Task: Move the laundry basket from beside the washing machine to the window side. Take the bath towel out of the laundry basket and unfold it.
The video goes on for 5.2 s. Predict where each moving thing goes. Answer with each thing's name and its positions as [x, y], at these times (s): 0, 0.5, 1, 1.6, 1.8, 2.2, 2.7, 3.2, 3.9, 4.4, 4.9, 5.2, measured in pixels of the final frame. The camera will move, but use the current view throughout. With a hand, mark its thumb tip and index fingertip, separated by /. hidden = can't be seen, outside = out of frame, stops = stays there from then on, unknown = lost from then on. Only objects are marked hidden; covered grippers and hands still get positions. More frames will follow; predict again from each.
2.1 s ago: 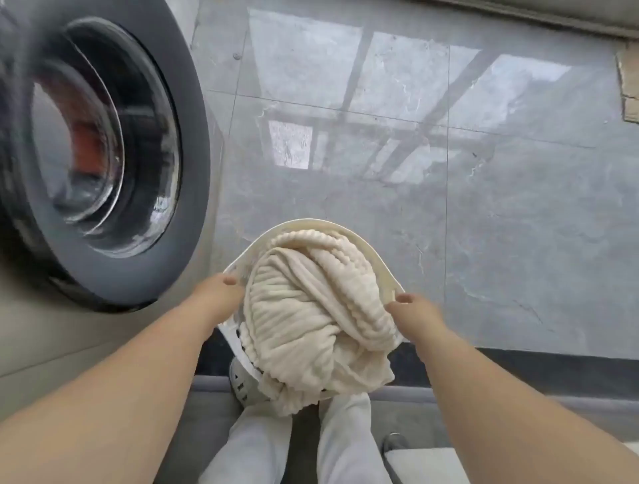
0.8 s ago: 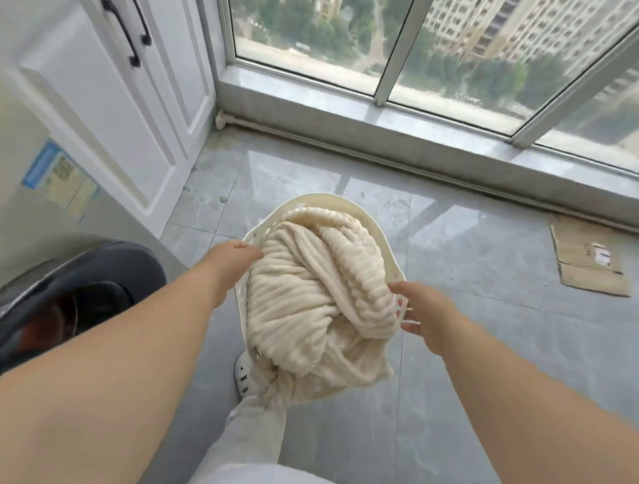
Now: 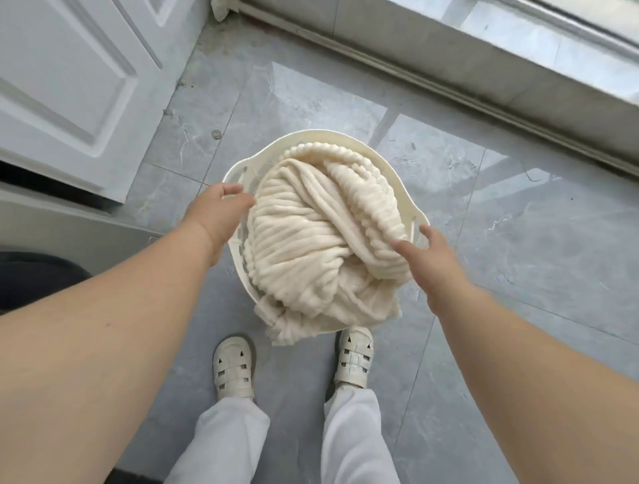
cream ribbed bath towel: [324, 230] [326, 228] [356, 248] hidden hidden hidden hidden hidden hidden hidden hidden hidden
left hand: [251, 196]/[246, 187] [299, 281]/[303, 267] [379, 211]/[430, 186] unknown
right hand: [393, 240]/[414, 226] [362, 301]/[359, 298] [374, 179]/[354, 171] unknown

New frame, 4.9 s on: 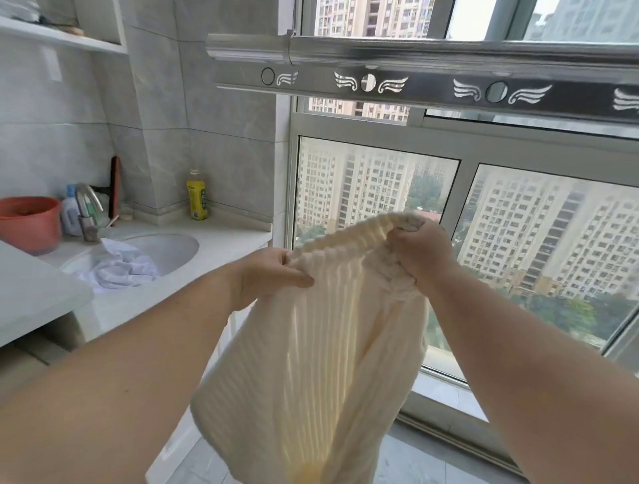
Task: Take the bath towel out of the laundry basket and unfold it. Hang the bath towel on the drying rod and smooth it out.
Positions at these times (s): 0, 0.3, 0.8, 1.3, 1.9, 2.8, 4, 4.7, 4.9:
cream ribbed bath towel: [319, 349] [332, 345] [342, 337] [338, 344] [336, 235] [344, 257] [449, 76] [397, 26] [373, 65]
left hand: [312, 286]/[313, 285] [297, 266]/[284, 264] [331, 280]/[337, 278] [345, 201]/[345, 203] [374, 318]/[353, 286] [376, 149]/[403, 141] [375, 186]/[363, 179] [378, 80]/[379, 80] [367, 85]/[365, 86]
right hand: [398, 229]/[388, 230] [423, 230]/[416, 225] [353, 226]/[354, 228] [307, 238]/[306, 206] [350, 34]/[332, 58] [348, 211]/[364, 186] outside outside outside

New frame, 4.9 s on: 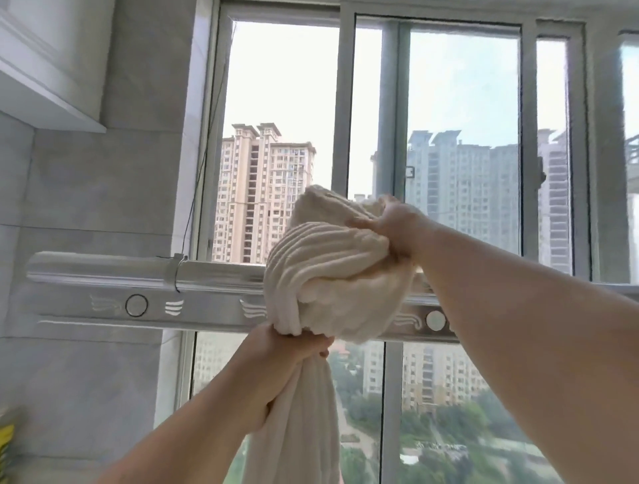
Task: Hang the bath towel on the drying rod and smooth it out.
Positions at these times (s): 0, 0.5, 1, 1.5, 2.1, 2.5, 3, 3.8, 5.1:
cream ribbed bath towel: [324, 299] [314, 381] [353, 380] [389, 353] [381, 365] [384, 395] [394, 383] [378, 386] [339, 390]
left hand: [332, 340]/[330, 341] [322, 326]/[316, 308] [293, 225]/[371, 255] [317, 174]/[369, 185] [372, 207]/[382, 210] [448, 250]/[378, 188] [341, 206]/[352, 212] [266, 212]/[261, 222] [245, 317]/[245, 240]
right hand: [346, 222]/[375, 197] [346, 254]/[358, 279] [396, 214]/[389, 231] [483, 222]/[461, 218] [460, 213]/[442, 215] [430, 149]/[376, 177] [401, 281]/[394, 191] [350, 262]/[346, 241] [255, 256]/[257, 258]

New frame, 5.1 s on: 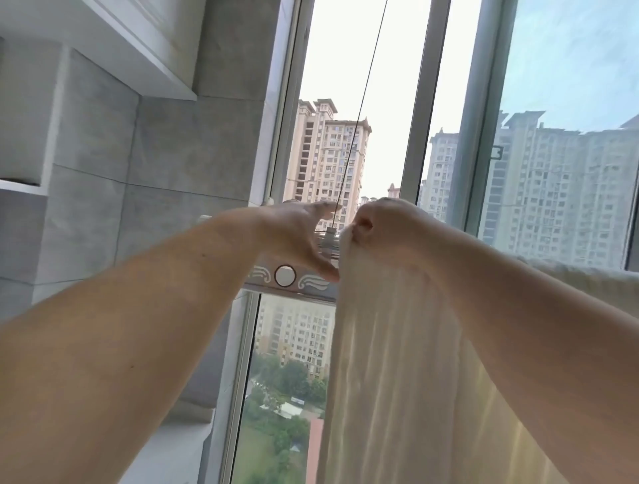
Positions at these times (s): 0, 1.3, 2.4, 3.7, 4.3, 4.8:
cream ribbed bath towel: [429, 364] [344, 342] [381, 348] [446, 372] [458, 370] [450, 367]
left hand: [346, 279]/[339, 206] [244, 239]/[255, 222] [254, 251]/[262, 223] [337, 199]/[352, 185] [333, 225]/[358, 223] [414, 225]/[407, 237]
right hand: [352, 222]/[351, 225] [288, 183]/[278, 154] [335, 206]/[346, 208] [400, 210]/[384, 201] [522, 246]/[529, 263] [511, 242]/[505, 249]

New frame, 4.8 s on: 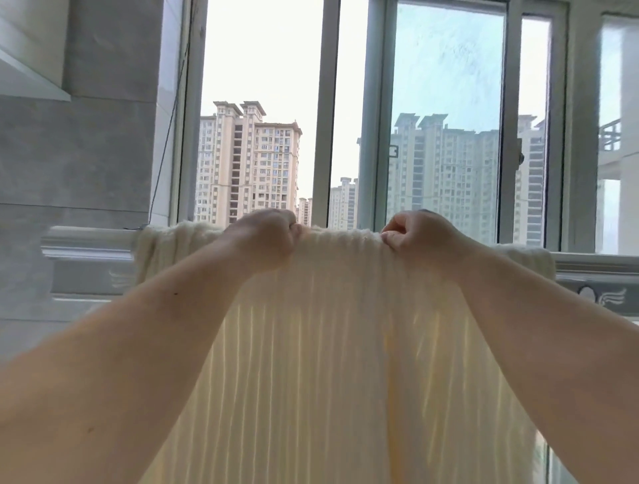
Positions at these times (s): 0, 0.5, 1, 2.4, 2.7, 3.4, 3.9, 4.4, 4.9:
cream ribbed bath towel: [339, 354] [353, 358] [355, 360] [345, 359] [358, 356] [417, 364] [471, 367] [496, 382] [507, 390]
left hand: [296, 224]/[293, 236] [327, 226]/[318, 239] [310, 214]/[301, 229] [224, 217]/[240, 211] [360, 243]/[354, 230] [462, 243]/[411, 244] [611, 264]/[547, 249] outside outside
right hand: [382, 232]/[380, 238] [360, 238]/[361, 239] [354, 235]/[363, 250] [286, 239]/[286, 213] [432, 229]/[433, 233] [599, 237]/[583, 249] outside/[632, 243] outside outside

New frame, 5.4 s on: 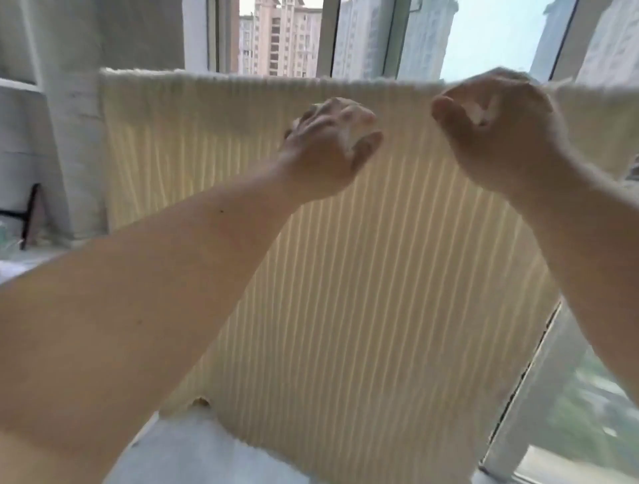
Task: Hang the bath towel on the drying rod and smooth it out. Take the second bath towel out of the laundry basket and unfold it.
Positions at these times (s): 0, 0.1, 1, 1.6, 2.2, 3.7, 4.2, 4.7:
left hand: [381, 129]/[372, 112] [319, 190]/[317, 177] outside outside outside [67, 400]/[84, 393] [36, 417]/[49, 425] [27, 426]/[39, 423]
right hand: [436, 90]/[436, 94] [344, 155]/[344, 158] outside outside outside [65, 397]/[73, 378] [106, 407]/[111, 380] [62, 391]/[51, 389]

